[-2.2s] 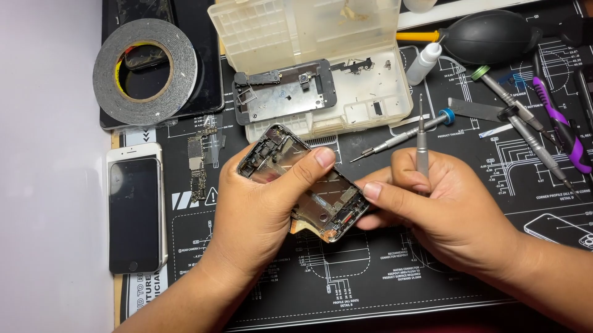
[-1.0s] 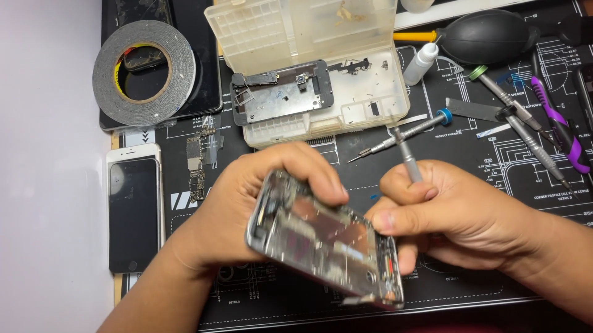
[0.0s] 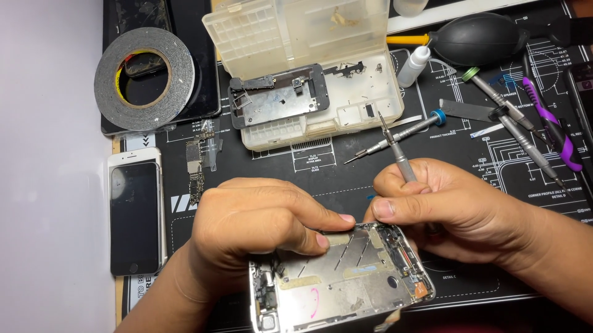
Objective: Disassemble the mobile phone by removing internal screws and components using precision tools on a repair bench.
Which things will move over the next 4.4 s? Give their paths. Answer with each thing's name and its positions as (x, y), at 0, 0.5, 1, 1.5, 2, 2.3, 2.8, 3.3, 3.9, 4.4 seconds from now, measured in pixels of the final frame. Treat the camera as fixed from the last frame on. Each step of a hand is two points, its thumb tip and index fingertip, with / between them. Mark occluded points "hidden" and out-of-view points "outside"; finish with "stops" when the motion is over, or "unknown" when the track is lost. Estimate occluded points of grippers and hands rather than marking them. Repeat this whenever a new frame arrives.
opened phone chassis: (339, 277) (308, 243) (316, 252) (325, 266) (299, 239) (294, 239) (290, 235) (289, 236) (286, 233) (285, 232)
red-capped precision screwdriver: (403, 164) (408, 151) (418, 126) (399, 140) (484, 142) (464, 116) (307, 63) (303, 88) (328, 84) (359, 126)
tiny screw with washer: hidden hidden hidden hidden hidden hidden hidden (251, 118) (279, 133) (322, 176)
left hand: (331, 243)/(319, 252) (308, 225)/(281, 228) (314, 223)/(290, 231) (325, 229)/(298, 239) (288, 206)/(267, 221) (280, 227)/(270, 227) (270, 220)/(266, 222) (268, 224)/(265, 222) (266, 224)/(269, 221) (268, 218)/(262, 222)
right hand: (378, 213)/(427, 196) (394, 163)/(409, 190) (420, 145)/(425, 120) (407, 155)/(404, 133) (469, 149)/(450, 122) (447, 120)/(422, 101) (299, 68)/(309, 60) (300, 93)/(307, 84) (316, 88)/(326, 75) (354, 128)/(353, 112)

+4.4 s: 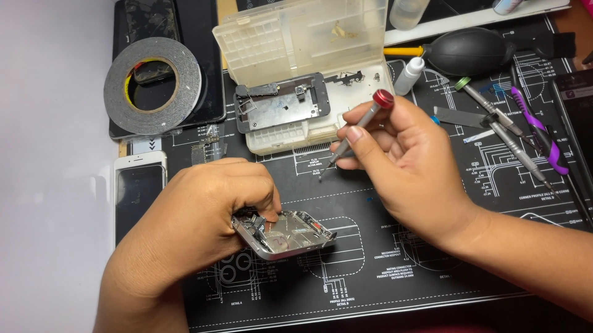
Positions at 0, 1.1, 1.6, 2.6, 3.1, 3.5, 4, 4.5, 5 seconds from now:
red-capped precision screwdriver: (355, 133) (363, 208) (368, 181) (371, 147) (371, 147) (371, 147) (370, 146) (372, 143) (379, 143)
right hand: (350, 135)/(349, 120) (342, 205)/(333, 194) (348, 191)/(340, 183) (349, 153)/(355, 162) (349, 153)/(355, 162) (348, 153)/(355, 165) (348, 152)/(354, 163) (352, 147)/(353, 157) (364, 144)/(362, 147)

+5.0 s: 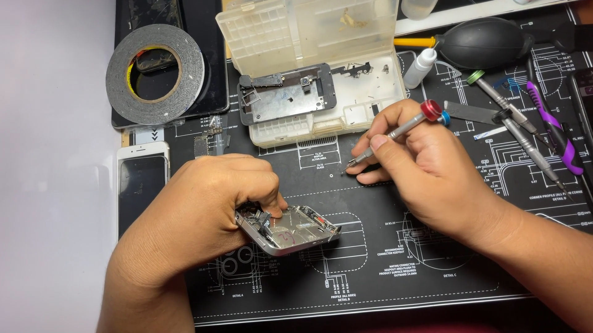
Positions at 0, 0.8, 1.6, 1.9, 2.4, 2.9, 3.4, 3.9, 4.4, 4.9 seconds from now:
red-capped precision screwdriver: (389, 138) (384, 139) (389, 138) (390, 137) (394, 135) (373, 149) (369, 149) (379, 168) (363, 176) (364, 173)
right hand: (374, 139)/(371, 142) (366, 147)/(374, 138) (376, 146)/(385, 135) (376, 145)/(385, 136) (375, 145)/(389, 132) (353, 164)/(361, 150) (350, 165)/(358, 151) (355, 181)/(365, 174) (374, 182)/(380, 179) (379, 178)/(366, 171)

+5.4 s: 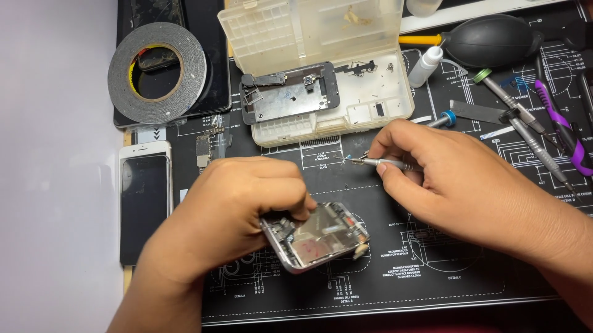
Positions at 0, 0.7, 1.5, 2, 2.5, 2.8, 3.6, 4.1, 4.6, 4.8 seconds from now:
opened phone chassis: (313, 237) (309, 243) (311, 247) (321, 236) (336, 226) (337, 226) (344, 229) stops
red-capped precision screwdriver: (389, 164) (380, 177) (355, 207) (367, 198) (377, 188) (377, 178) (384, 127) (383, 124) (398, 112) (418, 86)
left hand: (302, 217)/(297, 220) (296, 239)/(321, 227) (257, 273)/(315, 224) (311, 256)/(317, 211) (304, 206)/(317, 201) (305, 209)/(319, 202) (341, 178)/(332, 176) (340, 173)/(327, 166) (339, 170)/(326, 173) (343, 176)/(330, 176)
right hand: (388, 174)/(375, 165) (359, 193)/(367, 195) (354, 214)/(338, 202) (366, 209)/(359, 204) (376, 198)/(393, 198) (374, 197)/(367, 179) (395, 131)/(387, 134) (395, 129)/(387, 130) (411, 115)/(401, 118) (429, 92)/(420, 96)

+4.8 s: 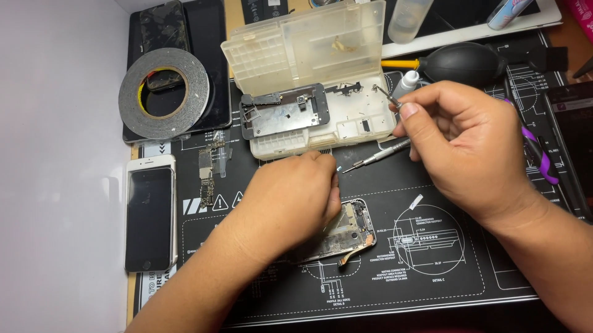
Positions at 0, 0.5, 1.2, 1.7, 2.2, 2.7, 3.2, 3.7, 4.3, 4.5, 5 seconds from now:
red-capped precision screwdriver: (395, 102) (388, 131) (377, 154) (382, 153) (384, 159) (383, 158) (377, 160) (360, 157) (361, 154) (362, 155) (366, 159)
left hand: (332, 184)/(321, 184) (340, 193)/(334, 191) (333, 140)/(317, 137) (326, 133)/(313, 132) (319, 132)/(303, 134) (316, 132)/(300, 133) (312, 126)/(297, 130) (308, 123)/(292, 130) (314, 126)/(297, 131) stops
right hand: (405, 107)/(397, 110) (399, 138)/(390, 133) (379, 162)/(373, 153) (373, 160)/(370, 147) (367, 165)/(364, 151) (368, 164)/(365, 152) (365, 163)/(362, 154) (365, 164)/(358, 156) (367, 162)/(361, 151) (364, 164)/(359, 153) (363, 165)/(358, 156)

